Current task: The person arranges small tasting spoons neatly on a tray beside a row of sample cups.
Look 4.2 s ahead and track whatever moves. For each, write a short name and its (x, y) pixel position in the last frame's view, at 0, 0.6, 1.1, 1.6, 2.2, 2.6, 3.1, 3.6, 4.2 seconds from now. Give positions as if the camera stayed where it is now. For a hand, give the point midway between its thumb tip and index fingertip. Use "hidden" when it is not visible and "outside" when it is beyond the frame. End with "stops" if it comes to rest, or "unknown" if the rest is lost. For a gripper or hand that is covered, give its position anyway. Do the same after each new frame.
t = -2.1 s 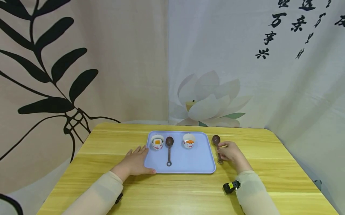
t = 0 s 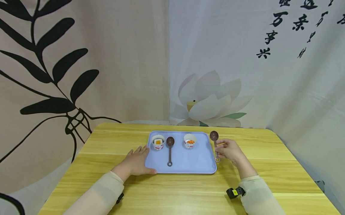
brown tasting spoon: (216, 145) (210, 147) (207, 147) (204, 148) (203, 150) stops
right hand: (212, 146) (207, 147) (204, 148) (201, 150) (200, 152) stops

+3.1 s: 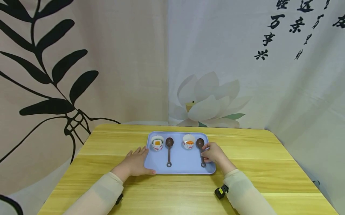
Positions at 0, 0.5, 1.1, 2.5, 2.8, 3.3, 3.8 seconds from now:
right hand: (199, 153) (199, 153) (199, 153) (204, 151) (206, 151) (208, 151) (211, 152)

